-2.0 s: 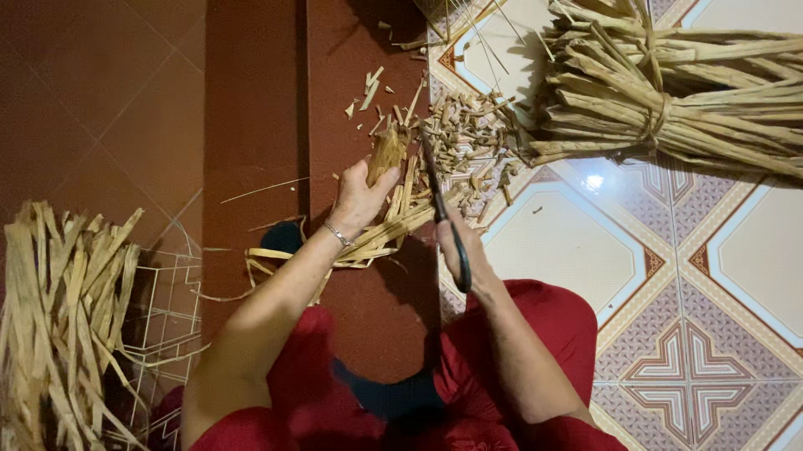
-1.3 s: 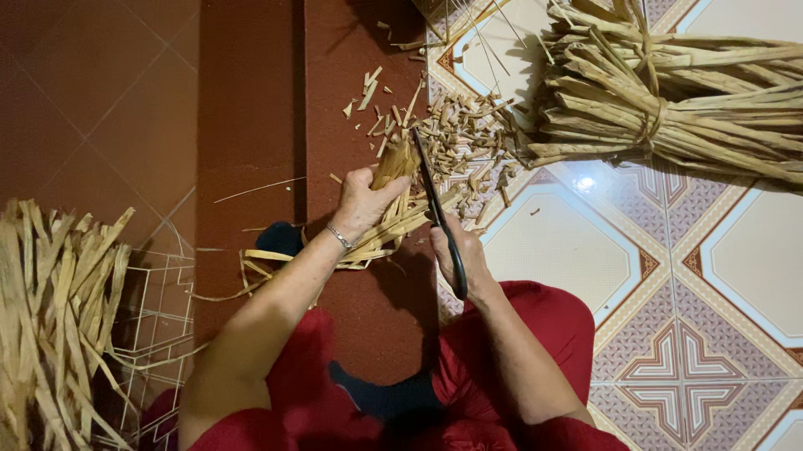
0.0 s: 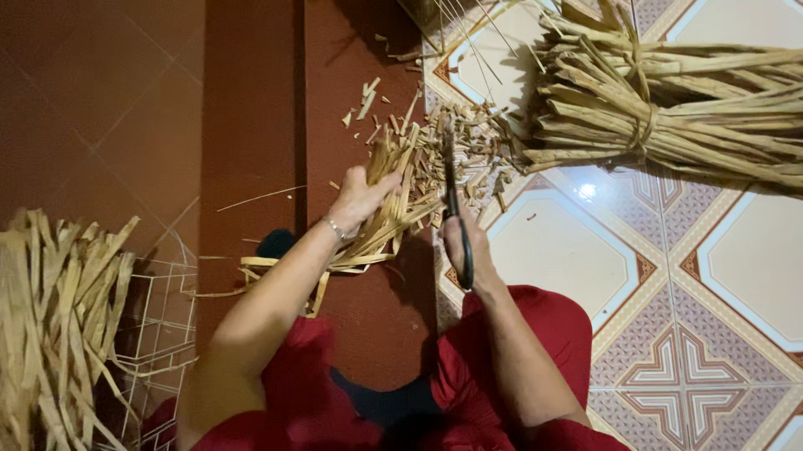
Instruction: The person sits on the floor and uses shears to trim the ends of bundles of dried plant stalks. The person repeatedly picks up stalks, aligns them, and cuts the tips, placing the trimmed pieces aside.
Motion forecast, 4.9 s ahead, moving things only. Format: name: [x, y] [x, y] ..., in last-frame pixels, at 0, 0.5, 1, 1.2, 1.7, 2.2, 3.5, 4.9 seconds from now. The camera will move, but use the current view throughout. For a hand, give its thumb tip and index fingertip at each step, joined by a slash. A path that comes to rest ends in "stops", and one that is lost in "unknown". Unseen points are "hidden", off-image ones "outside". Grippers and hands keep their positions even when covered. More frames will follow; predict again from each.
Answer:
large black shears: [453, 203] [423, 211] [435, 208] [506, 175] [523, 183] [454, 206] [428, 221] [482, 196]
handful of dried stalks: [374, 198] [364, 217] [363, 209] [360, 189] [357, 232] [367, 201] [370, 215] [343, 230]
left hand: [400, 179]/[394, 185] [384, 197]/[387, 201] [383, 188]/[385, 193] [381, 181]/[381, 171] [407, 213]/[411, 202] [389, 183]/[384, 177] [396, 194]/[394, 181] [403, 202]/[392, 195]
right hand: [452, 219]/[448, 210] [422, 231]/[422, 205] [432, 222]/[431, 225] [503, 195]/[483, 199] [527, 190]/[500, 184] [453, 219]/[447, 215] [421, 237]/[425, 221] [487, 201]/[461, 203]

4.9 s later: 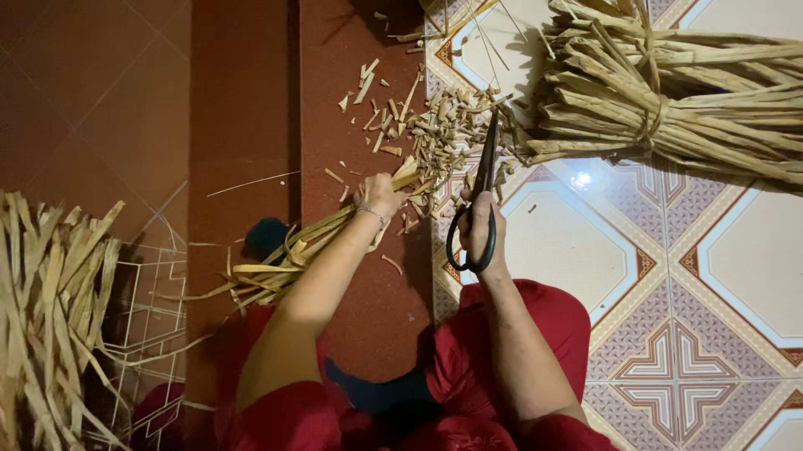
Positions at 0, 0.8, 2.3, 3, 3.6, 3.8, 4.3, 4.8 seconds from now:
large black shears: [483, 188] [429, 209] [431, 209] [415, 221] [437, 210] [454, 202] [411, 217] [392, 226]
handful of dried stalks: [341, 220] [364, 205] [348, 194] [352, 201] [355, 205] [346, 191] [357, 190] [329, 161]
left hand: [402, 194]/[392, 187] [388, 189]/[387, 184] [368, 185]/[360, 174] [375, 185]/[372, 177] [375, 186]/[372, 184] [363, 177]/[362, 179] [382, 187]/[372, 192] [355, 140]/[360, 146]
right hand: [488, 193]/[461, 195] [429, 222]/[427, 204] [433, 224]/[430, 214] [417, 236]/[415, 214] [432, 222]/[427, 221] [432, 214]/[445, 208] [395, 225]/[409, 214] [382, 233]/[389, 228]

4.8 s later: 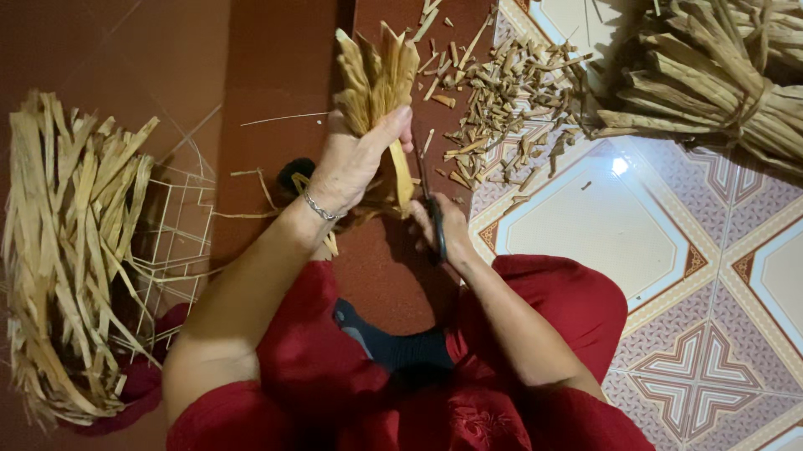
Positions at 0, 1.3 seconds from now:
large black shears: [428, 200] [535, 175]
handful of dried stalks: [374, 132] [398, 195]
left hand: [408, 110]/[412, 117] [440, 184]/[437, 187]
right hand: [416, 207]/[424, 202] [495, 192]/[513, 169]

